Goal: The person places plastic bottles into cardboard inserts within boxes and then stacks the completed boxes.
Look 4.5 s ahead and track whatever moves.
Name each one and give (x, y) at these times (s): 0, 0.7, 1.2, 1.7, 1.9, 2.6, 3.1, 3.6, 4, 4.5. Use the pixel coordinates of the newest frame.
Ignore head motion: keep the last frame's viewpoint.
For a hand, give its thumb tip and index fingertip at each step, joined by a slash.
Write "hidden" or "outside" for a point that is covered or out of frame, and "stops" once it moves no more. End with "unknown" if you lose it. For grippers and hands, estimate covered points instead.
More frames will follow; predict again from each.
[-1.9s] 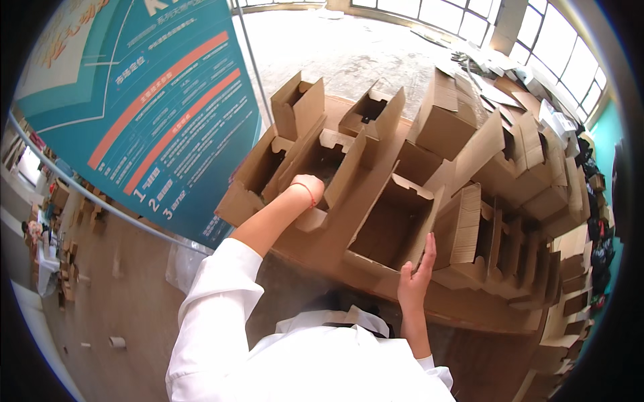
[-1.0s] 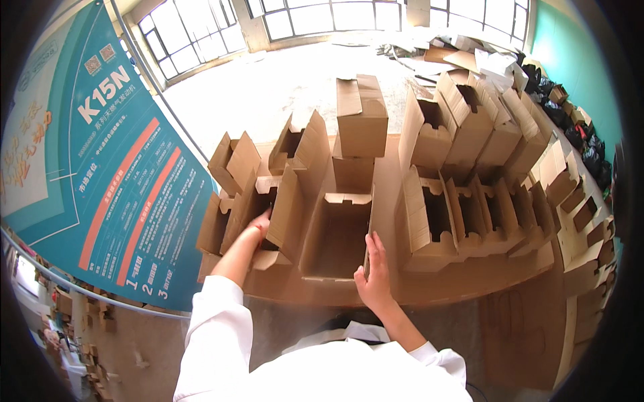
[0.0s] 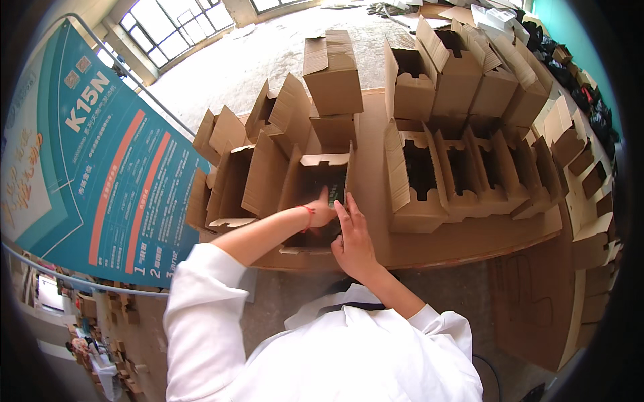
brown cardboard box with flaps: (319, 195) (321, 195) (328, 192) (326, 196) (341, 188) (360, 181) (354, 174) (359, 178) stops
brown cardboard box with flaps: (247, 186) (247, 186) (247, 186) (247, 186) (247, 186) (245, 190) (292, 190) stops
left hand: (339, 211)/(329, 194) (313, 175)/(309, 161) (345, 193)/(337, 169) (303, 215)/(306, 204) (323, 209)/(326, 199) (253, 200)/(242, 195) (298, 218)/(299, 214) (226, 188)/(223, 180) (231, 218)/(224, 209) (179, 204)/(187, 198)
right hand: (342, 237)/(337, 202) (330, 231)/(334, 201) (315, 247)/(318, 213) (315, 247)/(318, 213) (330, 239)/(334, 205) (351, 226)/(359, 190) (325, 215)/(325, 184) (332, 212)/(336, 183) (336, 212)/(335, 196) (336, 213)/(336, 193)

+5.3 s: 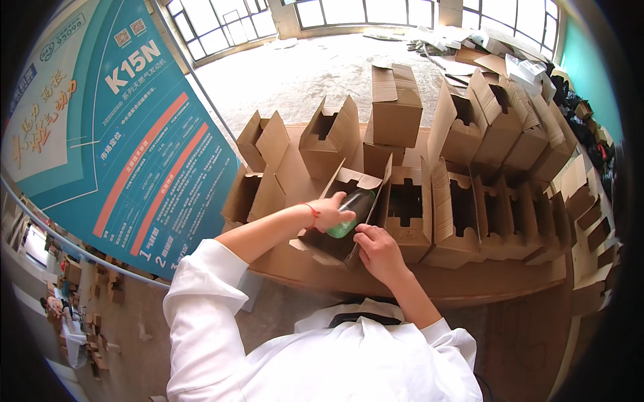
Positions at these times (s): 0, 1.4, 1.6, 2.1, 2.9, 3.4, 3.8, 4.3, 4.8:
brown cardboard box with flaps: (344, 217) (350, 211) (348, 211) (344, 213) (348, 210) (326, 206) (317, 212) (318, 200) (333, 201)
clear plastic bottle with green cap: (350, 212) hidden hidden hidden hidden hidden hidden hidden (301, 206)
left hand: (354, 218)/(340, 194) (332, 239)/(330, 207) (328, 250)/(336, 221) (342, 256)/(335, 229) (332, 235)/(321, 212) (305, 233)/(299, 214) (279, 231)/(284, 232) (297, 235)/(296, 211) (310, 245)/(319, 221)
right hand: (363, 248)/(358, 239) (336, 255)/(346, 220) (332, 259)/(342, 227) (340, 261)/(347, 233) (339, 263)/(361, 227) (325, 245)/(344, 213) (330, 244)/(351, 222) (336, 241)/(326, 223) (348, 234)/(348, 229)

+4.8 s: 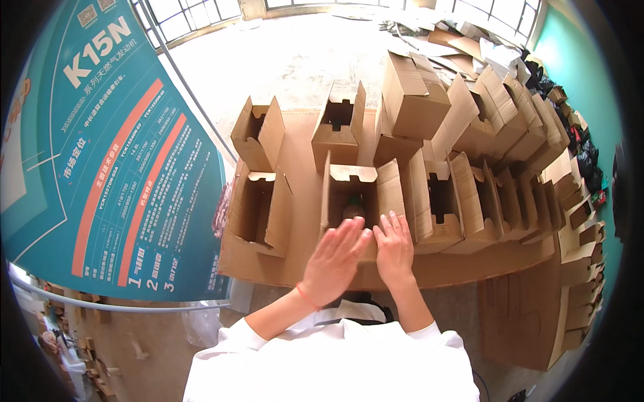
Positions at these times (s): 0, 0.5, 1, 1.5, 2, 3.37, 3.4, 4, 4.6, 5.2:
brown cardboard box with flaps: (359, 201) (346, 220) (350, 211) (359, 213) (351, 214) (351, 219) (351, 219) (351, 219) (351, 219) (366, 210)
clear plastic bottle with green cap: (353, 212) (353, 212) (354, 211) (356, 210) (242, 218) hidden hidden hidden hidden hidden
left hand: (351, 255)/(365, 230) (321, 241)/(314, 240) (351, 233)/(346, 217) (358, 207)/(333, 168) (258, 210)/(248, 192) (256, 226)/(252, 192) (258, 223)/(253, 189) (280, 194)/(273, 175) (282, 204)/(276, 181) (286, 192)/(271, 171)
right hand: (380, 235)/(378, 229) (362, 261)/(370, 237) (349, 271)/(359, 232) (343, 268)/(364, 224) (344, 268)/(356, 225) (261, 262)/(258, 230) (261, 261)/(259, 229) (263, 247)/(265, 213) (277, 245)/(271, 223) (360, 233)/(392, 199)

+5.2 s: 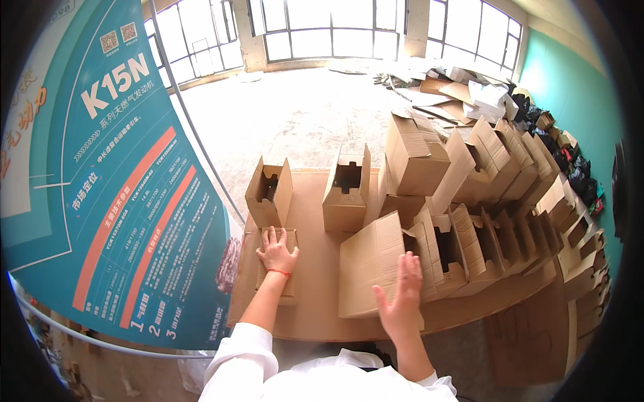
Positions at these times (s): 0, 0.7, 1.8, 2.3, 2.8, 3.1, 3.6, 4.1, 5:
brown cardboard box with flaps: (441, 253) (441, 253) (437, 257) (435, 253) (434, 255) (434, 254) (412, 258) stops
brown cardboard box with flaps: (378, 266) (338, 271) (318, 272) (338, 268) (340, 266) (335, 269) (335, 267) (344, 268) (344, 274)
clear plastic bottle with green cap: hidden hidden hidden hidden hidden hidden (450, 248) (341, 273) hidden
left hand: (296, 251)/(281, 230) (288, 288)/(280, 270) (278, 280)/(277, 259) (307, 274)/(300, 253) (310, 273)/(307, 252) (306, 274)/(303, 253) (306, 276)/(305, 254) (315, 279)/(312, 260) (323, 301)/(325, 272)
right hand: (375, 287)/(404, 255) (364, 283)/(366, 268) (434, 293)/(433, 304) (417, 285)/(413, 273) (412, 284)/(409, 278) (431, 285)/(435, 279) (448, 259)/(456, 237) (359, 289)/(352, 257) (341, 250)/(332, 230)

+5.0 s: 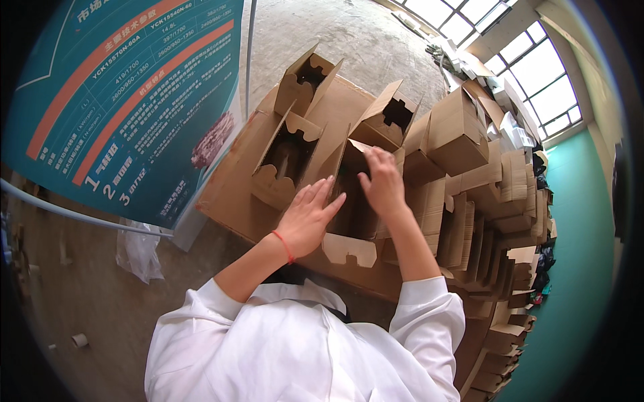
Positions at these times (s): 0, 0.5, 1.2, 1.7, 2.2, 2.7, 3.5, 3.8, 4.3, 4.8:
brown cardboard box with flaps: (428, 219) (428, 219) (428, 219) (428, 219) (428, 219) (428, 219) (432, 229) (394, 211) (361, 189) (366, 189)
brown cardboard box with flaps: (354, 201) (357, 190) (353, 193) (339, 184) (324, 174) (299, 160) (304, 157) stops
left hand: (321, 220)/(341, 191) (338, 203)/(355, 170) (352, 246)/(363, 204) (337, 236)/(351, 204) (347, 230)/(351, 187) (312, 214)/(323, 174) (319, 216)/(321, 170) unknown
right hand: (362, 175)/(364, 152) (374, 167)/(370, 149) (355, 164)/(365, 147) (368, 162)/(350, 163) (348, 168)/(342, 168) (321, 160)/(317, 161) (418, 239)/(418, 232) (378, 225)/(376, 219) (317, 199)/(327, 185) (460, 252)/(465, 250)

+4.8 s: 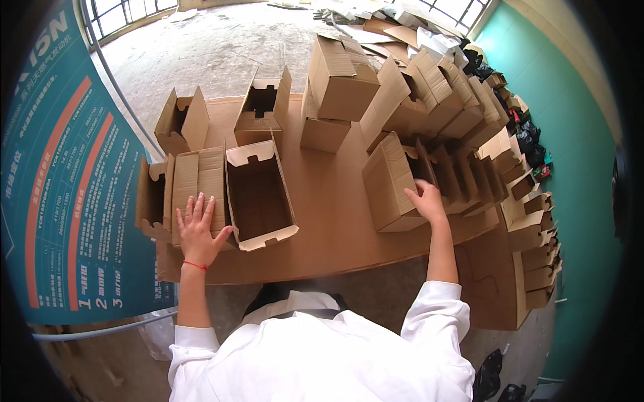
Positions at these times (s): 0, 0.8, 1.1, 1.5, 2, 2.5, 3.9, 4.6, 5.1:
brown cardboard box with flaps: (397, 184) (373, 214) (378, 215) (380, 214) (348, 208) (348, 208) (348, 208) (348, 208) (338, 204)
clear plastic bottle with green cap: hidden hidden hidden hidden (327, 177) (278, 206) hidden hidden hidden
left hand: (232, 227)/(212, 199) (229, 223)/(209, 199) (243, 217)/(226, 194) (245, 218)/(229, 196) (245, 218)/(223, 181) (244, 216)/(226, 181) (267, 242)/(252, 200) (276, 239)/(262, 202) (298, 228)/(281, 195)
right hand: (409, 186)/(415, 181) (379, 214)/(376, 220) (375, 209)/(376, 206) (383, 207)/(385, 201) (338, 147)/(324, 141) (245, 193)/(264, 188) (278, 213)/(279, 192) (325, 225)/(337, 199) (327, 225)/(329, 225)

